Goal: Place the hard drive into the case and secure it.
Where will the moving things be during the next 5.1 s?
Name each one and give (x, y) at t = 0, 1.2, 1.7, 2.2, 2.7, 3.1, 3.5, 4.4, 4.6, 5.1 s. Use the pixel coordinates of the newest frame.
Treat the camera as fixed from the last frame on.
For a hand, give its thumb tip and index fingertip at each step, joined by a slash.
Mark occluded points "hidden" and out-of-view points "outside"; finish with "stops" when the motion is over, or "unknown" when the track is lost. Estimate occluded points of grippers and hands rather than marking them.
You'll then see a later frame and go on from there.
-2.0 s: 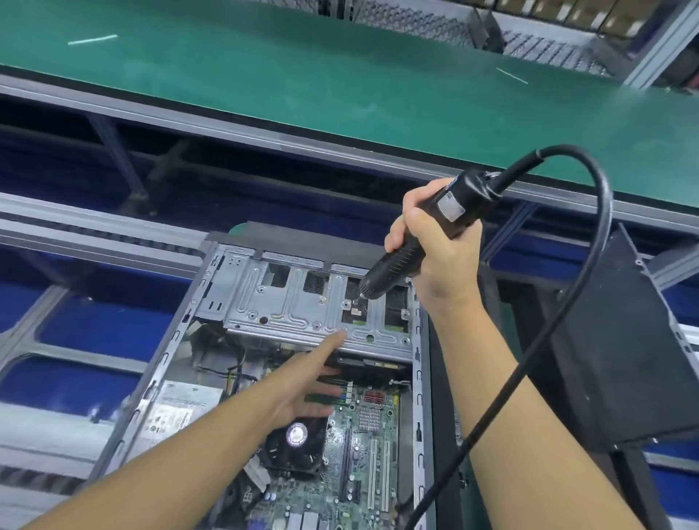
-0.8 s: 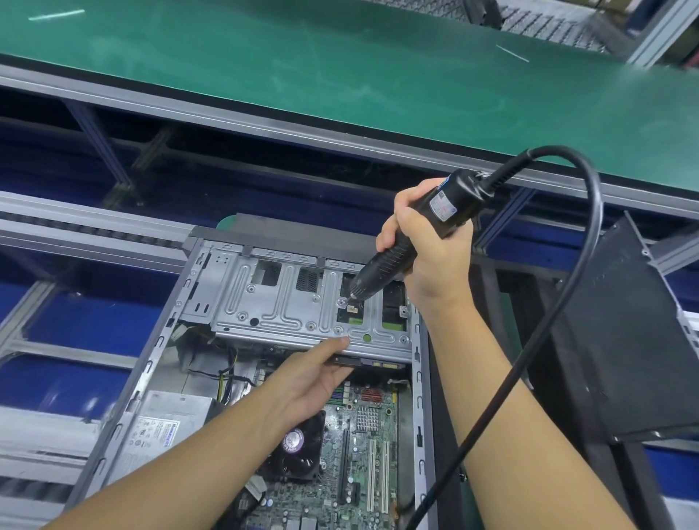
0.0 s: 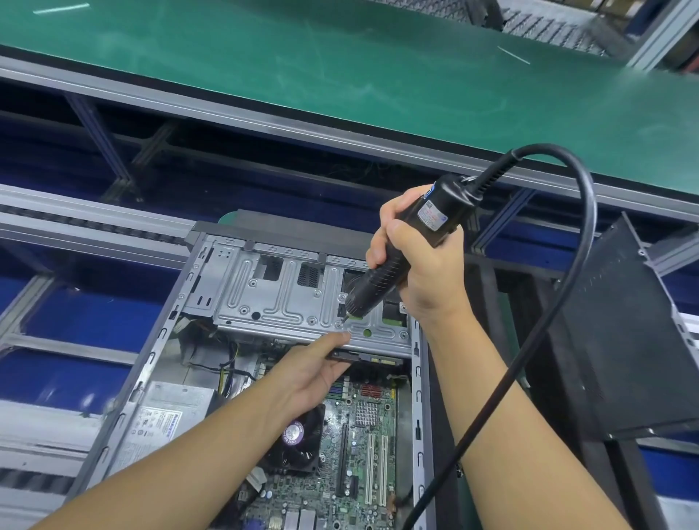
black corded electric screwdriver: (413, 243) (364, 240) (367, 240) (369, 243) (407, 240) (469, 267) (635, 367) outside outside outside
left hand: (353, 339)/(355, 337) (353, 340)/(356, 334) (354, 339)/(357, 335) (354, 339)/(355, 335) (344, 327)/(348, 332) (354, 356)/(346, 371) (450, 376)/(428, 409) (452, 466)/(452, 453) (456, 465)/(455, 452) (492, 461)/(494, 458)
right hand: (382, 227)/(391, 213) (332, 244)/(336, 241) (336, 244)/(343, 242) (335, 252)/(338, 243) (365, 222)/(373, 209) (426, 244)/(442, 232) (570, 316)/(612, 306) (667, 477)/outside (657, 471)/(698, 469) (664, 463)/outside

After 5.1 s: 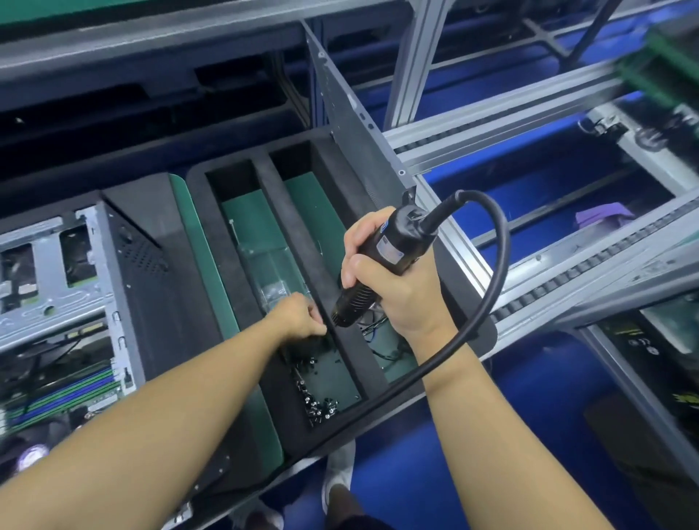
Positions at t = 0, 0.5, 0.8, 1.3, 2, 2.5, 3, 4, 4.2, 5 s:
black corded electric screwdriver: (382, 260) (226, 138) outside outside outside outside outside outside outside outside
hard drive: (49, 284) (49, 284) (49, 284) (49, 284) (49, 284) (49, 284) (49, 284) (64, 290) (51, 291) (51, 292)
small silver screw: hidden (240, 248) (166, 264) (128, 290) (134, 294) (136, 285) (11, 309) (54, 249) (64, 246) (65, 254)
left hand: (319, 332)/(318, 329) (201, 267)/(199, 258) (107, 308)/(86, 300) (22, 337)/(17, 333) (26, 334)/(13, 349) (43, 325)/(45, 315) (17, 308)/outside (87, 306)/(110, 313) (78, 309)/(100, 307) (85, 307)/(96, 296)
right hand: (350, 257)/(356, 236) (166, 120)/(164, 78) outside outside outside outside outside outside outside outside

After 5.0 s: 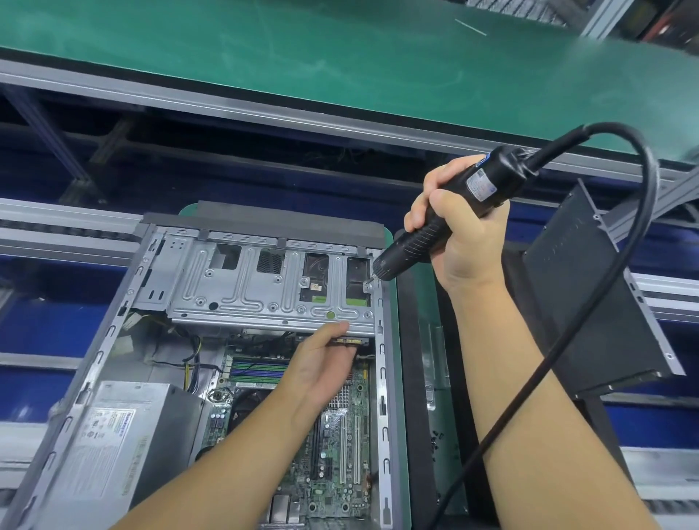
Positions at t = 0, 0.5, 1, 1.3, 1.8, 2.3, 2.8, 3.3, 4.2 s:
black corded electric screwdriver: (454, 209) (436, 208) (430, 207) (413, 205) (401, 204) (400, 207) (430, 189) (484, 226) (683, 376)
left hand: (356, 326)/(359, 319) (355, 328)/(358, 319) (354, 328)/(359, 317) (353, 327)/(358, 316) (354, 327)/(357, 318) (352, 329)/(354, 320) (352, 322)/(358, 316) (337, 320)/(343, 321) (473, 405)/(471, 415)
right hand: (425, 196)/(435, 180) (406, 202)/(412, 186) (398, 197)/(403, 184) (378, 203)/(383, 190) (367, 206)/(370, 193) (368, 210)/(369, 200) (386, 188)/(393, 167) (441, 212)/(457, 195) (631, 348)/(670, 342)

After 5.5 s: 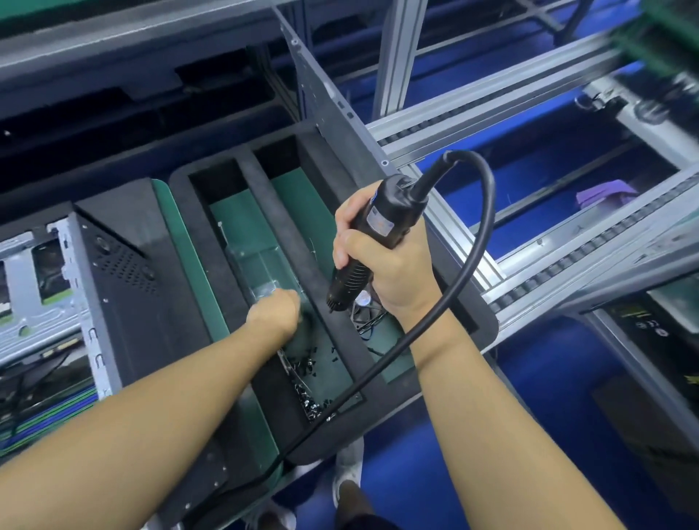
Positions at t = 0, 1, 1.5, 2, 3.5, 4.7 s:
black corded electric screwdriver: (375, 236) outside outside outside outside outside
small silver screw: hidden (2, 292) outside outside outside outside
left hand: (284, 319)/(287, 316) (0, 312)/(4, 292) outside outside outside/(20, 334) outside/(12, 333)

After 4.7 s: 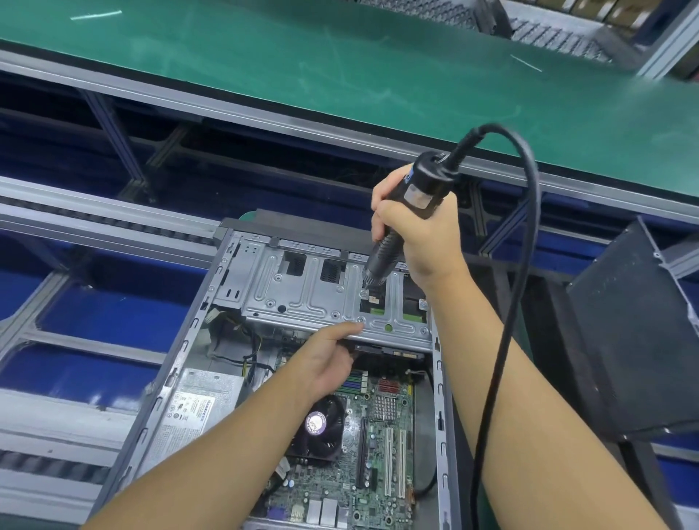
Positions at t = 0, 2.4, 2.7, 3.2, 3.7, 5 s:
black corded electric screwdriver: (408, 213) outside outside (698, 297) (641, 296) (514, 273)
small silver screw: hidden hidden (520, 373) (449, 318) (434, 324) (431, 335)
left hand: (370, 327)/(374, 323) (518, 495)/(521, 496) (560, 409)/(564, 404) (459, 334)/(472, 332) (438, 336)/(458, 342) (417, 346)/(406, 354)
right hand: (377, 208)/(377, 199) outside outside (648, 260)/(683, 249) (587, 265)/(612, 255) (478, 253)/(486, 249)

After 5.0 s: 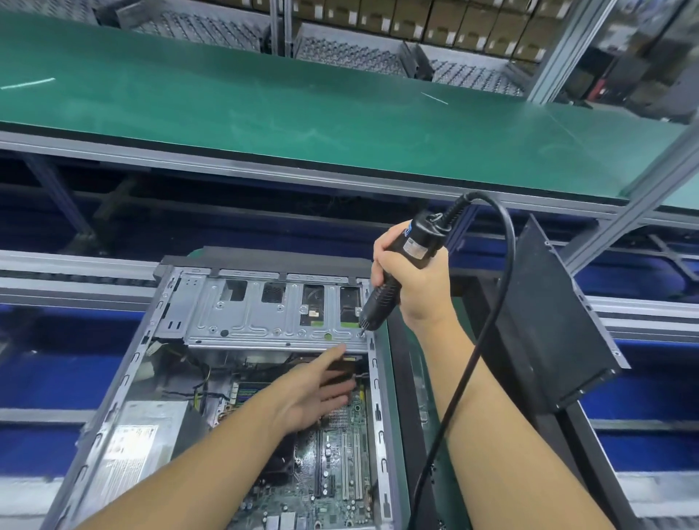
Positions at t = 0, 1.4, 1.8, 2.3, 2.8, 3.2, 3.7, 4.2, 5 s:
black corded electric screwdriver: (405, 268) (382, 264) (381, 265) (406, 247) (448, 281) (487, 306) (374, 365) (319, 422) (421, 513)
left hand: (351, 348)/(348, 359) (349, 346)/(347, 354) (349, 346)/(347, 352) (359, 356)/(349, 383) (356, 358)/(356, 334) (346, 334)/(354, 348) (280, 364)/(306, 418) (291, 371)/(310, 376) (449, 417)/(417, 402)
right hand: (376, 255)/(379, 251) (356, 262)/(356, 260) (353, 262)/(355, 256) (377, 239)/(379, 232) (416, 264)/(425, 259) (454, 289)/(463, 285) (335, 342)/(340, 334) (252, 462)/(261, 415) outside/(397, 477)

